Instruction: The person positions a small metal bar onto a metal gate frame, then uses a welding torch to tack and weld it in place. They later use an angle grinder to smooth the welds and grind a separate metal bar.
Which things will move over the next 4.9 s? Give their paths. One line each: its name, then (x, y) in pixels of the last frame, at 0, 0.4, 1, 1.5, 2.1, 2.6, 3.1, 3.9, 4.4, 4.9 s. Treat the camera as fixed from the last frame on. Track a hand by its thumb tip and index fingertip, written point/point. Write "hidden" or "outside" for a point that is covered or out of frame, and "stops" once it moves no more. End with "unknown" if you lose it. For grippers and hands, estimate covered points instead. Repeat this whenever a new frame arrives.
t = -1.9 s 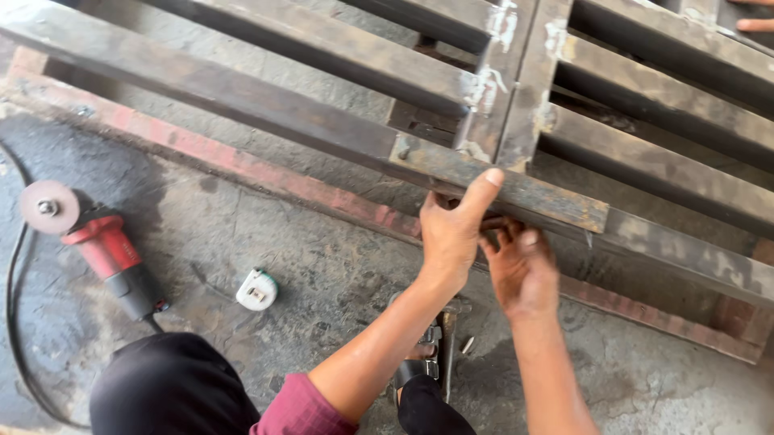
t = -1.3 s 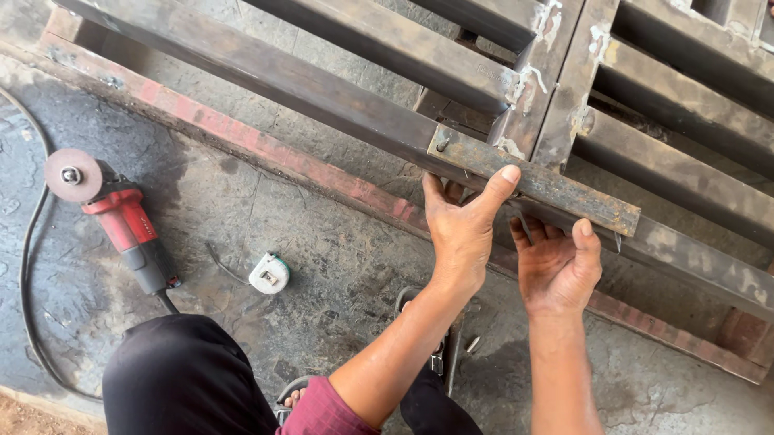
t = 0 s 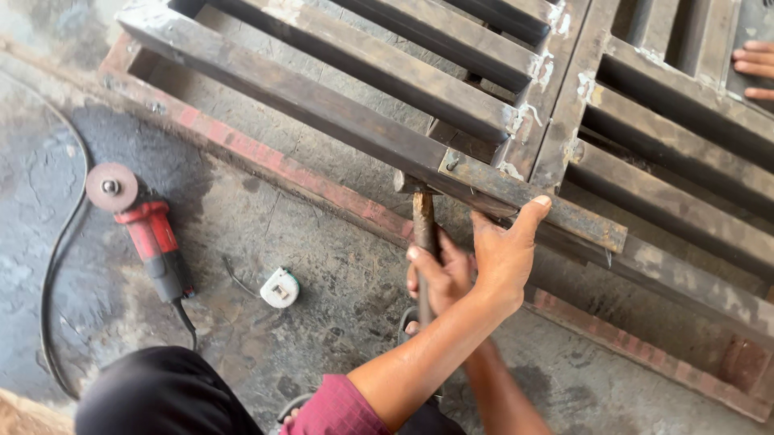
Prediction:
short flat metal bar: (532, 201) (530, 201) (531, 206) (525, 207) (513, 206) (515, 204) (517, 207) (515, 206) (517, 205) (510, 207)
wooden-handled hammer: (424, 236) (427, 233) (405, 284) (401, 318) (428, 355) stops
left hand: (541, 202)/(506, 189) (538, 203)/(499, 193) (540, 209)/(505, 198) (543, 202)/(507, 197) (530, 204)/(514, 206) (531, 200)/(512, 201) (546, 211)/(511, 206) (541, 208)/(529, 212) stops
right hand: (410, 250)/(408, 232) (412, 247)/(412, 227) (395, 297)/(399, 272) (418, 339)/(428, 319) (603, 314)/(656, 269) (596, 286)/(615, 232) (593, 292)/(614, 237) (576, 273)/(612, 232) stops

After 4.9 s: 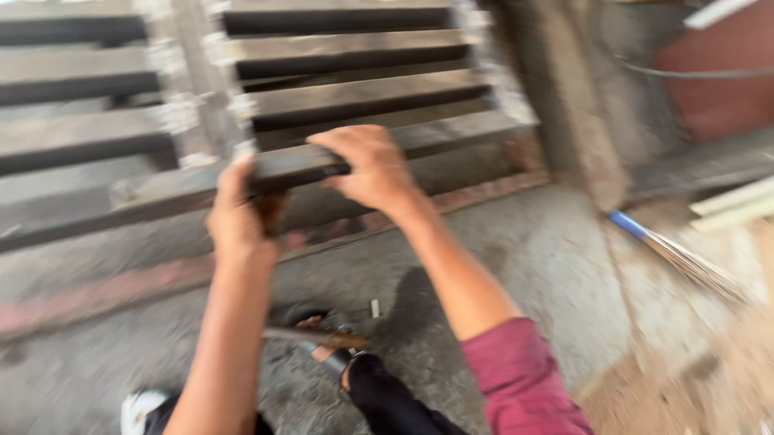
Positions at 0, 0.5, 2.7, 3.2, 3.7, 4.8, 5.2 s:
short flat metal bar: (227, 176) (235, 174) (241, 170) (228, 176) (216, 182) (206, 181) (209, 172)
right hand: (320, 185)/(309, 136) (324, 186)/(315, 135) (592, 374)/(614, 360) (773, 424)/outside outside outside (610, 251)/(607, 239)

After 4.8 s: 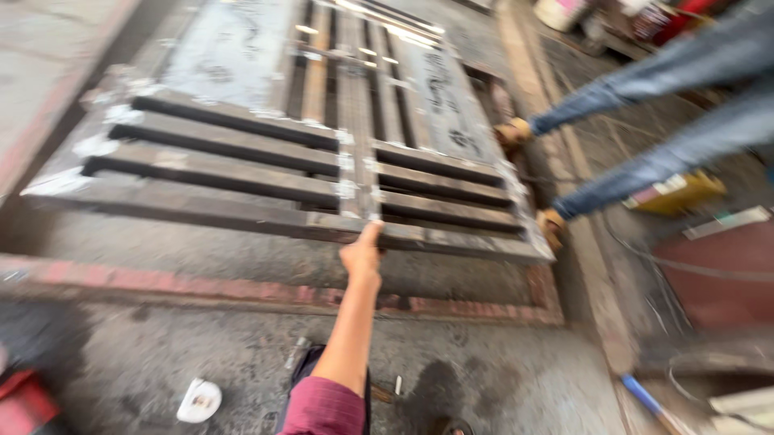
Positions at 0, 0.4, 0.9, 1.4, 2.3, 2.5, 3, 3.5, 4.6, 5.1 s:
welding electrode holder: hidden hidden (503, 404) (441, 345) (434, 347) (429, 348) (421, 344) (456, 373) (440, 355) (413, 276)
left hand: (380, 207)/(376, 222) (378, 208)/(369, 216) (378, 215)/(379, 232) (377, 217)/(377, 229) (377, 216)/(361, 220) (376, 216)/(358, 222) (375, 213)/(346, 220) (374, 219)/(359, 224) (374, 221)/(356, 222) (377, 213)/(356, 217)
right hand: (742, 337)/(741, 324) (609, 368)/(608, 361) (484, 409)/(489, 398) (424, 342)/(446, 346) (413, 344)/(437, 335) (417, 353)/(438, 343) (425, 344)/(434, 342) (450, 349)/(451, 354) (451, 329)/(453, 334) (401, 286)/(418, 280)

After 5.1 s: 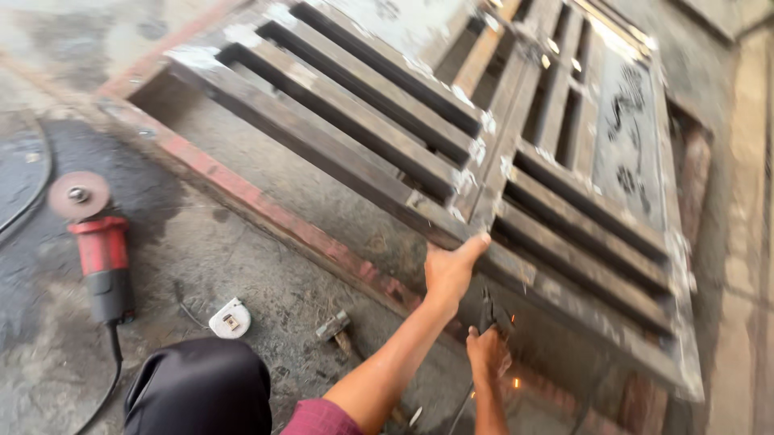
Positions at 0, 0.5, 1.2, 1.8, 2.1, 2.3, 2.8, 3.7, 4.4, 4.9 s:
welding electrode holder: (487, 317) hidden hidden (487, 317) (488, 317) (491, 316) (629, 419) (456, 302) (469, 295) (474, 294)
left hand: (487, 231)/(457, 223) (485, 227)/(460, 221) (454, 203)/(407, 198) (464, 215)/(399, 208) (459, 222)/(402, 209) (456, 221)/(397, 208) (460, 214)/(395, 208) (463, 211)/(403, 210) (465, 220)/(408, 216) (470, 214)/(399, 212)
right hand: (469, 321)/(492, 324) (512, 288)/(472, 269) (522, 267)/(491, 260) (464, 317)/(500, 326) (463, 307)/(493, 316) (471, 306)/(493, 312) (587, 394)/(583, 390) (461, 332)/(488, 289) (469, 327)/(499, 286) (471, 325)/(502, 285)

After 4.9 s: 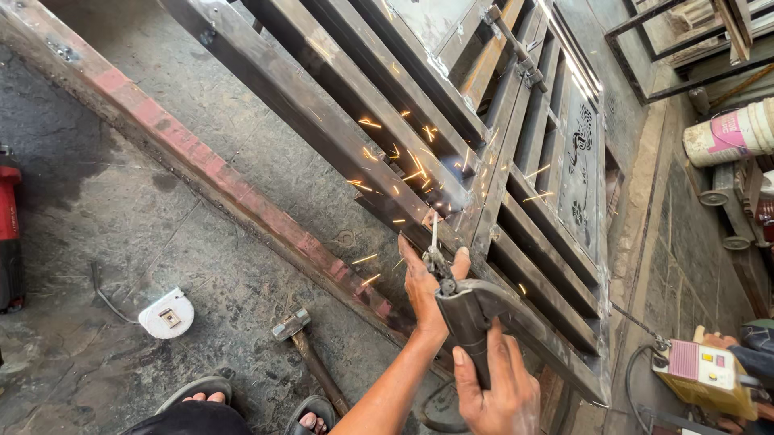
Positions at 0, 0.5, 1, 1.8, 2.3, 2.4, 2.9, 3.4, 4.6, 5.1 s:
short flat metal bar: (476, 266) (476, 264) (476, 265) (473, 263) (476, 269) (476, 270) (478, 275) (478, 273) (460, 265) (460, 265)
welding electrode holder: (463, 320) (451, 319) (459, 315) (444, 323) (453, 320) (449, 319) (449, 321) (460, 324) (478, 312) (480, 308)
left hand: (470, 241)/(392, 221) (464, 247)/(399, 223) (469, 244)/(393, 219) (463, 247)/(405, 225) (467, 249)/(449, 251) (466, 249)/(446, 254) (463, 249)/(425, 243) (464, 245)/(413, 230) (456, 249)/(404, 231) (456, 251)/(407, 233)
right hand: (458, 351)/(491, 315) (448, 352)/(481, 317) (456, 349)/(484, 315) (444, 355)/(475, 319) (449, 354)/(479, 319) (448, 355)/(478, 319) (446, 354)/(475, 319) (457, 352)/(483, 322) (476, 338)/(467, 319) (488, 329)/(470, 306)

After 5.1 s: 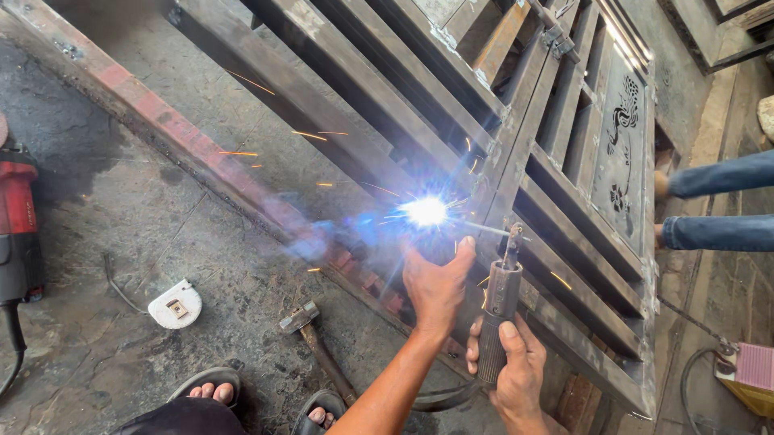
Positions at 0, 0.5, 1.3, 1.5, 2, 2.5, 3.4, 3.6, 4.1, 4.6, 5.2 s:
short flat metal bar: (476, 255) (479, 250) (477, 257) (477, 257) (477, 260) (479, 253) (477, 256) (472, 258) (470, 269) (488, 278) (480, 254)
welding electrode holder: (501, 302) (502, 298) (499, 297) (499, 297) (499, 296) (571, 306) (516, 303) (499, 304) (505, 300) (556, 308) hidden
left hand: (471, 239)/(419, 221) (473, 240)/(400, 220) (473, 240)/(403, 216) (474, 243)/(408, 219) (471, 238)/(441, 239) (472, 238)/(413, 211) (470, 249)/(403, 220) (479, 264)/(412, 233) (487, 274)/(416, 243) (497, 280)/(432, 256) (497, 262)/(463, 238)
right hand: (509, 326)/(490, 301) (511, 322)/(491, 296) (509, 321)/(485, 308) (510, 321)/(485, 307) (510, 323)/(484, 313) (553, 337)/(541, 312) (515, 337)/(502, 314) (504, 342)/(493, 319) (618, 219)/(608, 225) (608, 180)/(606, 179) (593, 310)/(588, 300)

